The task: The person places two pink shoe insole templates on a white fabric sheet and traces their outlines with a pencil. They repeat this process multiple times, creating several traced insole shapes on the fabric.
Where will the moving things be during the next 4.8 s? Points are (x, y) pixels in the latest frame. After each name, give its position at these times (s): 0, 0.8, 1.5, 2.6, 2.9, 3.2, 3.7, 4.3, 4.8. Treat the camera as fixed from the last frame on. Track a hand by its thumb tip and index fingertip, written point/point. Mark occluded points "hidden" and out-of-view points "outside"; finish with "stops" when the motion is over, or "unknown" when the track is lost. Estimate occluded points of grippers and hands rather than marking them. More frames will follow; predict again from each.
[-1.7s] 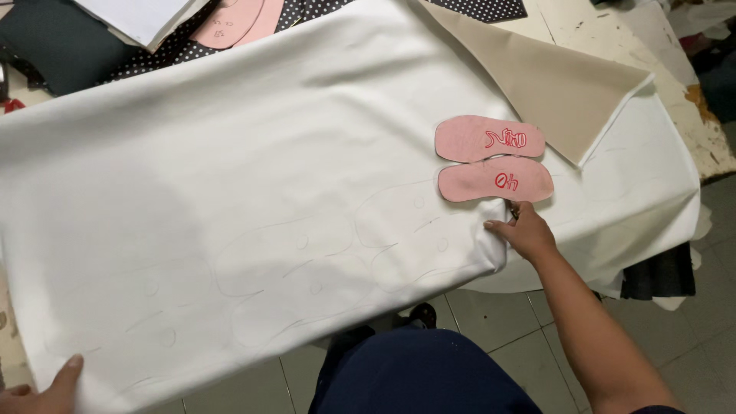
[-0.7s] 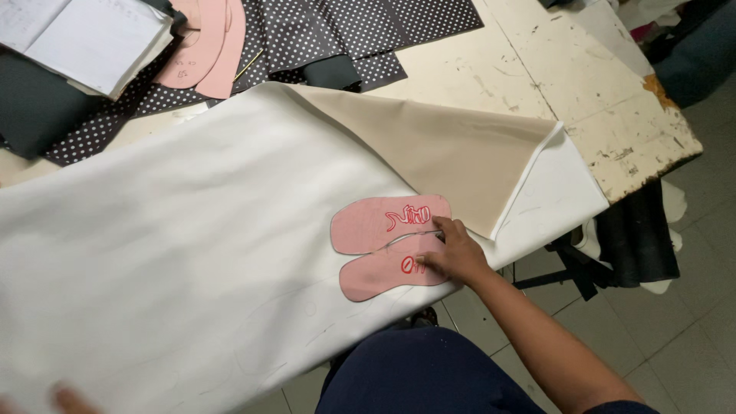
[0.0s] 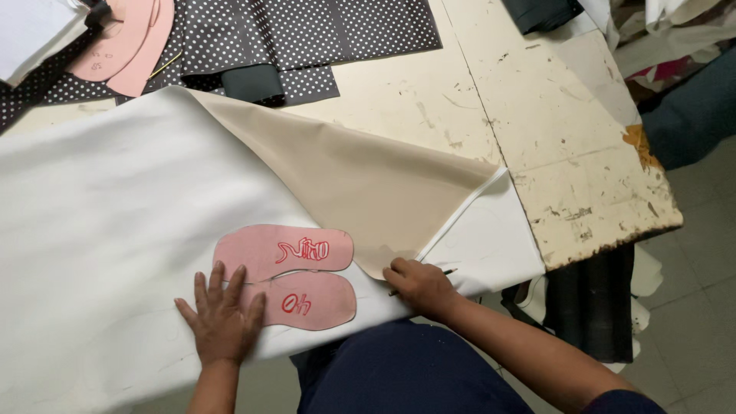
joined pair of pink insole templates: (287, 276) (280, 282) (357, 209) (422, 170) (424, 175) (433, 162) (422, 170) stops
white fabric sheet with beige backing: (219, 241) (262, 181) (304, 191) (314, 196) stops
dark pencil: (423, 282) (473, 16) (500, 204) (517, 199) (516, 216) (534, 213) (483, 201) (502, 173) (505, 187)
left hand: (263, 298)/(241, 269) (260, 298)/(195, 303) (338, 249)/(324, 244) (387, 231)/(368, 207) (394, 231)/(370, 204) (404, 221)/(383, 195) (441, 231)/(435, 236) (393, 232)/(366, 206) (391, 233)/(369, 206)
right hand: (394, 284)/(387, 271) (460, 11)/(461, 14) (484, 206)/(478, 207) (492, 185)/(487, 182) (493, 192)/(488, 188) (518, 185)/(502, 181) (465, 201)/(467, 198) (484, 177)/(485, 172) (488, 195)/(488, 179)

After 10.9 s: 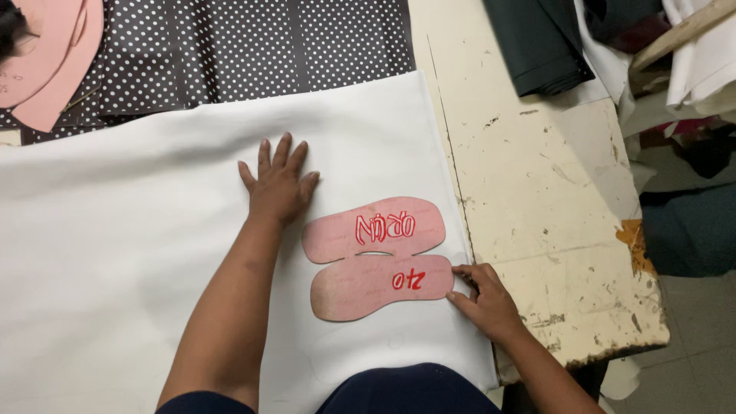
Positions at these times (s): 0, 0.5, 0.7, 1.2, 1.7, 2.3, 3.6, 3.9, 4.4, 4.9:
joined pair of pink insole templates: (378, 258) (378, 258) (377, 257) (377, 253) (378, 195) (362, 139) (354, 141) stops
dark pencil: (473, 286) (472, 289) (471, 286) (466, 280) (468, 242) (449, 150) (444, 169) stops
left hand: (316, 176)/(303, 145) (323, 175)/(313, 143) (379, 271)/(380, 255) (389, 314)/(396, 280) (354, 270)/(344, 231) (314, 196)/(301, 166) (308, 199)/(293, 167) stops
right hand: (450, 296)/(456, 271) (451, 297)/(457, 273) (450, 297)/(457, 272) (445, 285)/(457, 264) (440, 220)/(442, 219) (425, 157)/(434, 157) (421, 180)/(427, 156) (421, 180)/(429, 157) (429, 177)/(428, 158) (430, 177)/(427, 157)

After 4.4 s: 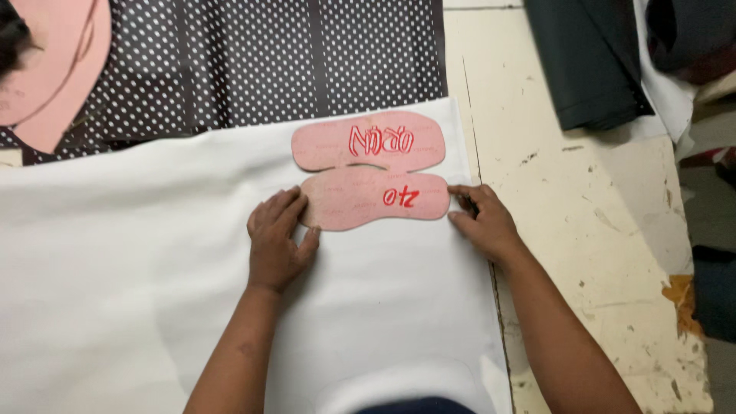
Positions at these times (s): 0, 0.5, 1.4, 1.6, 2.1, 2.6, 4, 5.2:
dark pencil: (469, 205) (470, 205) (472, 204) (472, 205) (472, 204) (441, 120) (476, 204) (291, 174)
left hand: (315, 229)/(303, 198) (316, 230)/(304, 198) (320, 233)/(305, 201) (321, 232)/(306, 201) (321, 230)/(307, 201) (320, 229)/(308, 200) (320, 229)/(316, 201) (428, 216)/(403, 174)
right hand: (451, 215)/(451, 192) (452, 215)/(450, 190) (445, 217)/(452, 193) (445, 215)/(453, 193) (445, 210)/(452, 191) (417, 141)/(432, 109) (452, 209)/(460, 189) (283, 192)/(295, 187)

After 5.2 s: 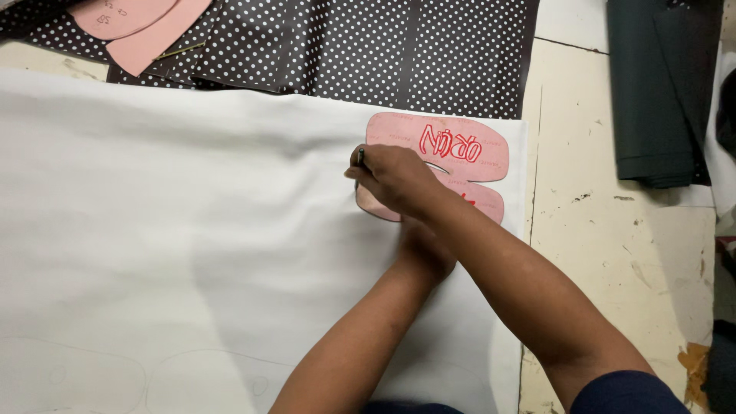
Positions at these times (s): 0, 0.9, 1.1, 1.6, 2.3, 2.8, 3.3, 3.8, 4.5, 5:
dark pencil: (361, 158) (389, 130) (372, 109) (494, 109) (500, 180) (511, 237) (386, 212) (499, 204) (457, 165) (417, 150)
left hand: (473, 231)/(460, 184) (462, 243)/(456, 194) (461, 244)/(452, 196) (461, 245)/(457, 198) (454, 230)/(458, 201) (466, 184)/(444, 209) (448, 160)/(434, 204) (433, 240)/(432, 219) (429, 242)/(435, 210) (428, 243)/(434, 210)
right hand: (350, 172)/(360, 170) (380, 136)/(395, 139) (364, 115)/(373, 115) (484, 109)/(485, 111) (495, 180)/(495, 179) (500, 233)/(503, 232) (371, 213)/(374, 203) (492, 197)/(489, 200) (461, 162)/(459, 166) (407, 151)/(412, 153)

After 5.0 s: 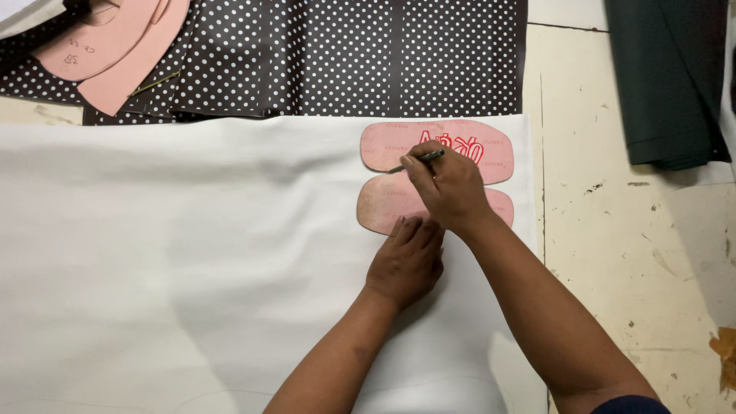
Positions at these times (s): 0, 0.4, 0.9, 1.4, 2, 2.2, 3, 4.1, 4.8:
joined pair of pink insole templates: (436, 179) (436, 179) (436, 179) (445, 259) (437, 302) (434, 300) (432, 300) (440, 299) (440, 298)
dark pencil: (416, 161) (390, 160) (529, 195) (545, 314) (532, 340) (531, 337) (528, 335) (543, 335) (539, 334)
left hand: (437, 254)/(441, 219) (437, 254)/(439, 220) (431, 248)/(434, 223) (382, 285)/(379, 264) (362, 365)/(356, 336) (359, 362)/(351, 332) (362, 366)/(356, 333) (371, 357)/(356, 325) (369, 354)/(355, 323)
right hand: (406, 163)/(411, 164) (378, 163)/(387, 163) (514, 199)/(518, 201) (516, 296)/(515, 299) (504, 337)/(510, 334) (500, 335)/(507, 334) (499, 334)/(506, 335) (510, 332)/(516, 335) (515, 332)/(517, 335)

